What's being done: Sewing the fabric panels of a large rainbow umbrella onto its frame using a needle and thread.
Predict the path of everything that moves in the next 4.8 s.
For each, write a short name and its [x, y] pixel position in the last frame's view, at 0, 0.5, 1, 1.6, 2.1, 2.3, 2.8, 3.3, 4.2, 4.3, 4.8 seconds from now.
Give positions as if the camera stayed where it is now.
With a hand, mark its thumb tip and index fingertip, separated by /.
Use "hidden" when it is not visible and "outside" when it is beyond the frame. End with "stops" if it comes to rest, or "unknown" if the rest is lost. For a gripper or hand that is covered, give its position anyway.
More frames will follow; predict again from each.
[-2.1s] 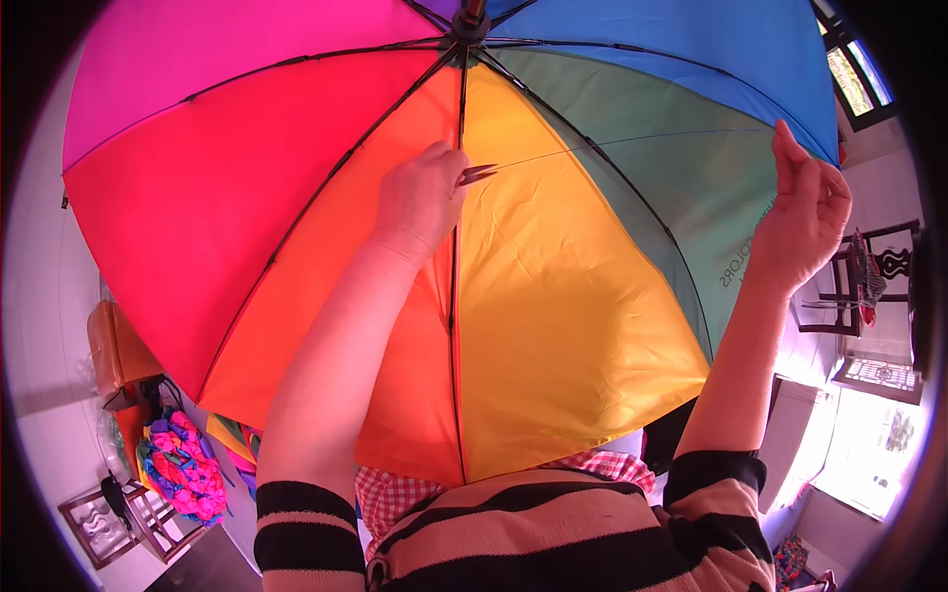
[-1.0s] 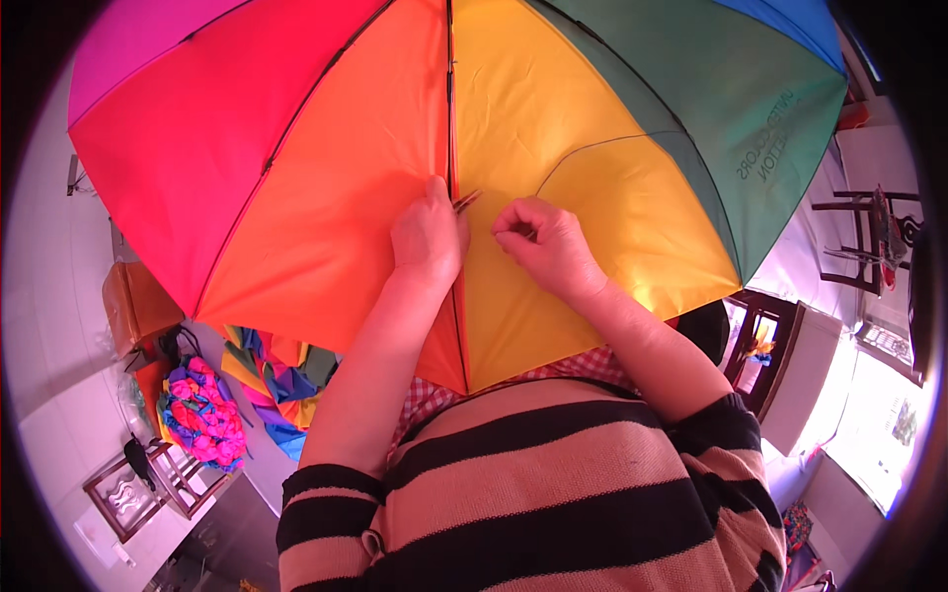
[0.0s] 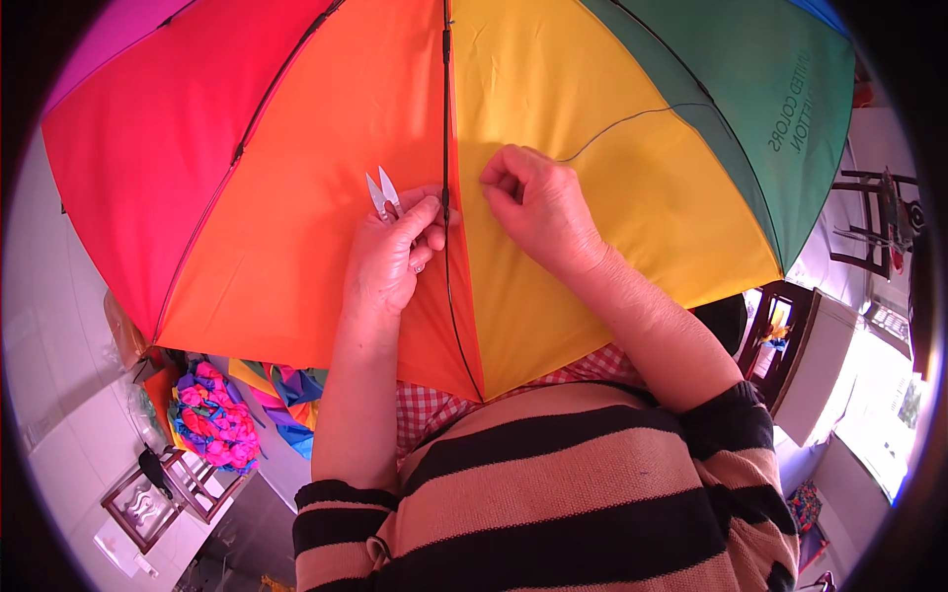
small metal thread snips: [387, 200] [389, 198] [393, 194] [398, 195] [402, 198] [412, 196] [394, 202] stops
sewing needle with dark thread: [481, 181] [463, 188] [469, 191] [482, 190] [519, 143] [812, 112] [485, 177] [477, 200] [474, 192] [461, 193] [442, 197]
left hand: [430, 200]/[441, 195] [435, 197]/[444, 192] [417, 184]/[431, 200] [425, 190]/[437, 201] [452, 197]/[445, 187] [465, 204]/[447, 188] [439, 197]/[444, 192] [436, 195]/[442, 188] [419, 190]/[439, 203] stops
right hand: [495, 191]/[498, 185] [486, 192]/[486, 189] [501, 196]/[494, 184] [504, 193]/[499, 186] [537, 152]/[526, 138] [818, 125]/[816, 120] [504, 176]/[504, 175] [502, 198]/[502, 198] [498, 214]/[496, 181] [501, 217]/[499, 187] [505, 229]/[504, 204]

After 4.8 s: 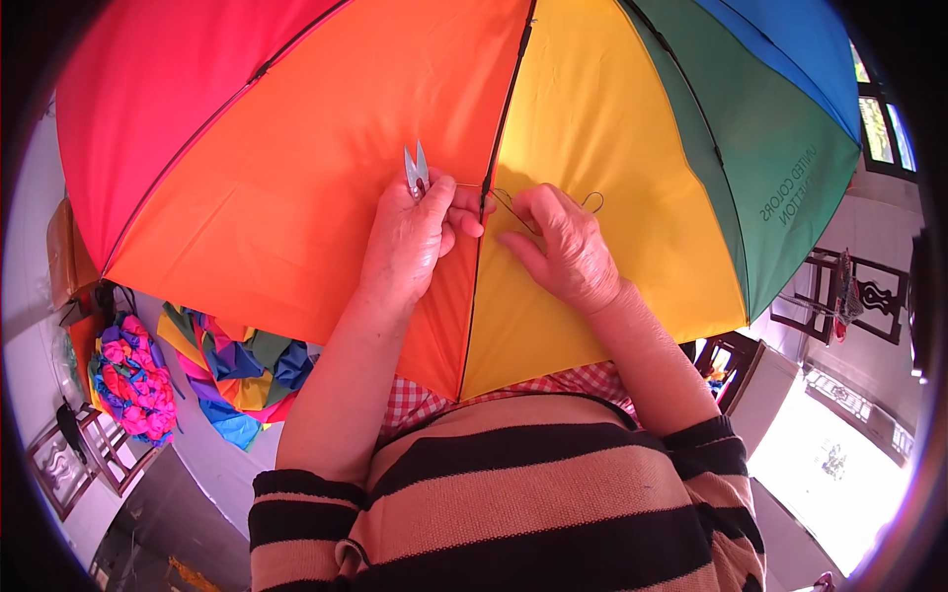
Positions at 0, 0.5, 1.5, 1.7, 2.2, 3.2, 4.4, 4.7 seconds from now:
small metal thread snips: [418, 175] [412, 176] [419, 182] [415, 183] [420, 181] [431, 185] stops
sewing needle with dark thread: [468, 185] [518, 198] [532, 222] [535, 230] [625, 269] [515, 190] [508, 194] [506, 194]
left hand: [448, 169]/[464, 190] [446, 172]/[459, 191] [457, 180]/[462, 199] [450, 177]/[458, 195] [455, 177]/[464, 198] [479, 185]/[481, 195] stops
right hand: [516, 233]/[526, 208] [536, 215]/[543, 222] [532, 257]/[547, 254] [544, 241]/[545, 250] [618, 269]/[608, 267] [542, 258]/[535, 208] [531, 269]/[525, 208] [525, 213]/[516, 192]

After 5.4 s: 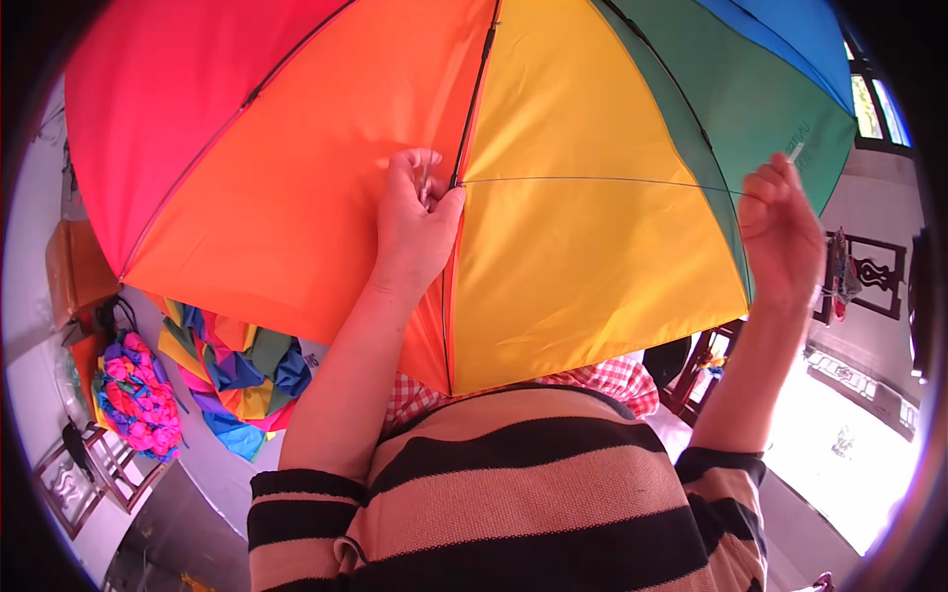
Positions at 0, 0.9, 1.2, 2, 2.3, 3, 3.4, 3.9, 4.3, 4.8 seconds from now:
small metal thread snips: [425, 184] [395, 188] [457, 248] [510, 261] [513, 262] [529, 261] [534, 270] [536, 272] [535, 274] [526, 278]
sewing needle with dark thread: [794, 154] [526, 218] [523, 209] [539, 218] [543, 220] [559, 226] [567, 249] [559, 247] [555, 245] [550, 247]
left hand: [459, 193]/[435, 163] [437, 177]/[417, 152] [461, 252]/[442, 187] [503, 274]/[504, 219] [503, 273]/[509, 220] [517, 270]/[522, 215] [524, 278]/[529, 217] [513, 279]/[529, 220] [512, 282]/[531, 225] [504, 285]/[516, 231]
right hand: [787, 180]/[776, 162] [535, 230]/[525, 242] [532, 222]/[518, 232] [548, 237]/[533, 239] [550, 234]/[537, 240] [565, 238]/[550, 235] [574, 248]/[556, 244] [572, 247]/[549, 239] [569, 256]/[547, 248] [559, 258]/[547, 257]

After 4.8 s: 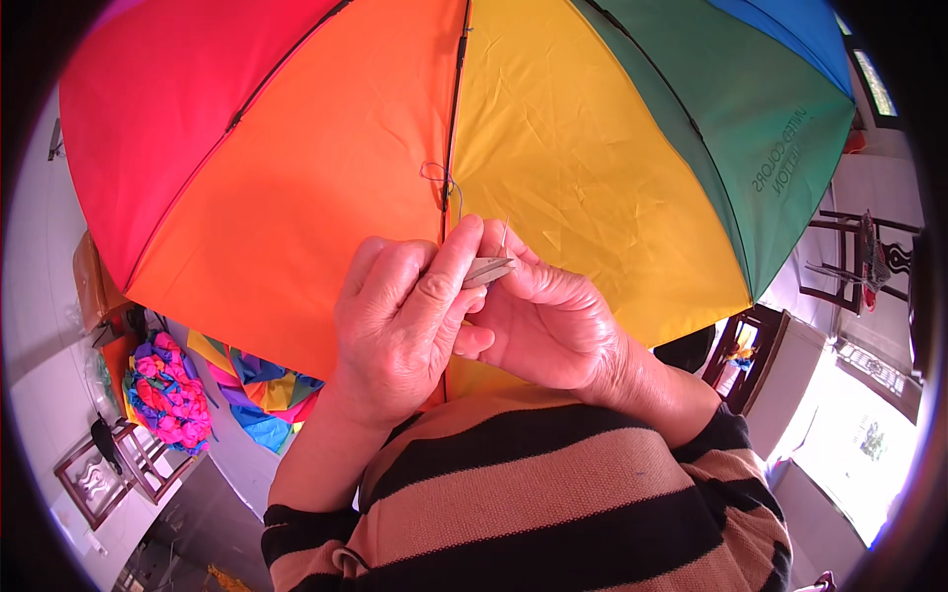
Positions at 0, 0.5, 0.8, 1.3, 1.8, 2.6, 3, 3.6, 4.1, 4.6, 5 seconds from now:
large rainbow umbrella: [453, 127] [453, 127] [453, 127] [461, 113] [460, 116] [458, 119] [455, 124] [459, 127] [451, 76] [445, 53] [433, 54]
small metal thread snips: [486, 271] [474, 273] [324, 215] [450, 182] [376, 155] [432, 183] [460, 191] [448, 189] [316, 88] [433, 112] [462, 112]
sewing needle with dark thread: [504, 238] [492, 241] [606, 167] [877, 146] [512, 181] [621, 100] [751, 90] [770, 101] [712, 143] [575, 127] [554, 111]
left hand: [467, 279]/[470, 223] [458, 287]/[467, 228] [375, 217]/[357, 182] [463, 188]/[457, 156] [430, 149]/[425, 156] [455, 177]/[443, 181] [459, 187]/[455, 178] [425, 202]/[423, 190] [306, 102]/[288, 97] [464, 104]/[424, 78] [470, 124]/[447, 101]
right hand: [514, 249]/[501, 249] [501, 254]/[496, 256] [617, 178]/[603, 171] [867, 185]/[862, 147] [526, 183]/[529, 173] [620, 96]/[612, 99] [775, 104]/[765, 97] [811, 132]/[800, 122] [743, 132]/[741, 135] [577, 122]/[582, 123] [559, 104]/[563, 105]

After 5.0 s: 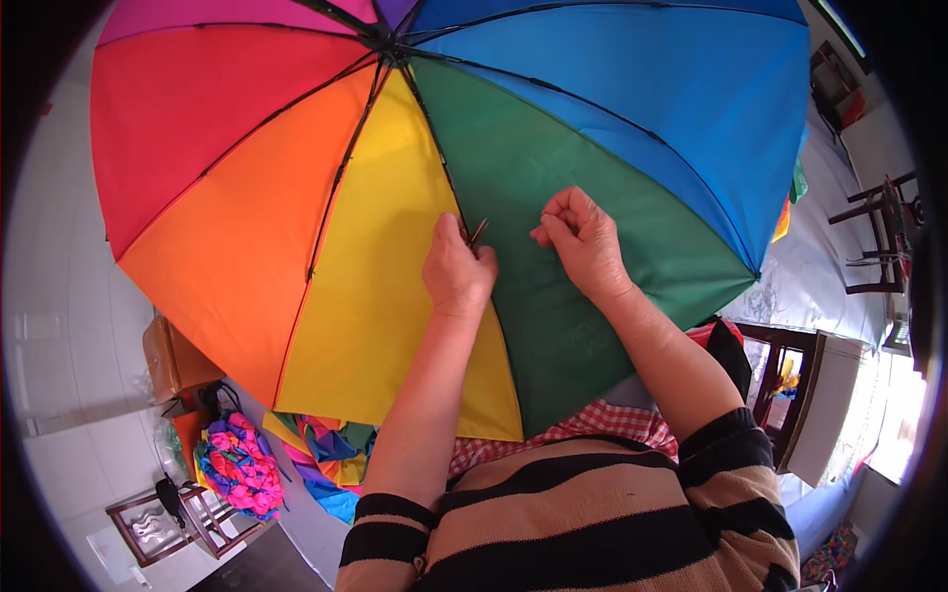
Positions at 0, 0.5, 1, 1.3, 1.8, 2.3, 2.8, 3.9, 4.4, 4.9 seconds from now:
small metal thread snips: [476, 237] [426, 213] [414, 211] [408, 217] [406, 218] [393, 192] [392, 191] [400, 183] [417, 180] [379, 190]
sewing needle with dark thread: [542, 226] [487, 242] [496, 228] [444, 161] [446, 178] [431, 172] [434, 171] [449, 174] [442, 169] [455, 169]
left hand: [484, 245]/[462, 230] [438, 217]/[423, 221] [434, 205]/[422, 205] [434, 206]/[425, 209] [433, 208]/[423, 204] [409, 183]/[406, 179] [416, 181]/[411, 183] [411, 172]/[404, 166] [420, 176]/[417, 176] [402, 183]/[396, 187]
right hand: [545, 219]/[548, 220] [490, 237]/[493, 235] [499, 222]/[502, 223] [467, 167]/[468, 163] [462, 179]/[461, 175] [451, 172]/[446, 166] [455, 167]/[449, 161] [472, 176]/[468, 170] [460, 170]/[455, 164] [474, 179]/[471, 174]

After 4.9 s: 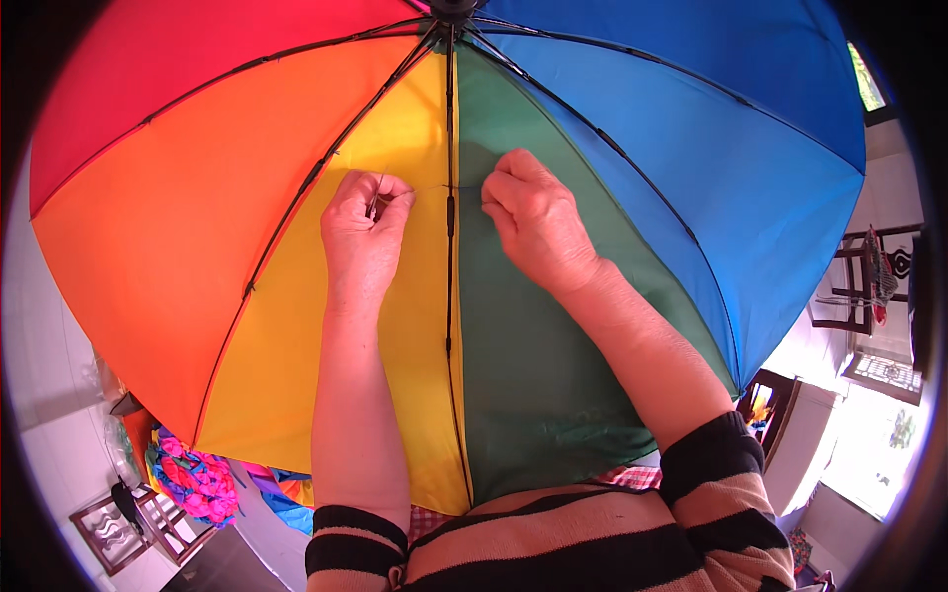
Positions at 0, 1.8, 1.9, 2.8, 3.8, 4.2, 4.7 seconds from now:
large rainbow umbrella: [452, 212] [460, 216] [463, 216] [464, 222] [463, 230] [463, 230] [453, 261]
small metal thread snips: [375, 201] [429, 197] [433, 196] [418, 141] [451, 172] [458, 250] [464, 322]
sewing needle with dark thread: [477, 188] [472, 188] [481, 187] [539, 225] [716, 155] [742, 188] [505, 365]
left hand: [405, 196]/[399, 201] [453, 196]/[453, 183] [456, 196]/[455, 180] [464, 154]/[455, 159] [457, 191]/[451, 185] [437, 200]/[433, 191] [451, 332]/[431, 324]
right hand: [497, 204]/[497, 198] [521, 185]/[509, 173] [526, 180]/[514, 168] [556, 232]/[555, 223] [765, 154]/[759, 154] [789, 196]/[782, 190] [515, 364]/[515, 363]

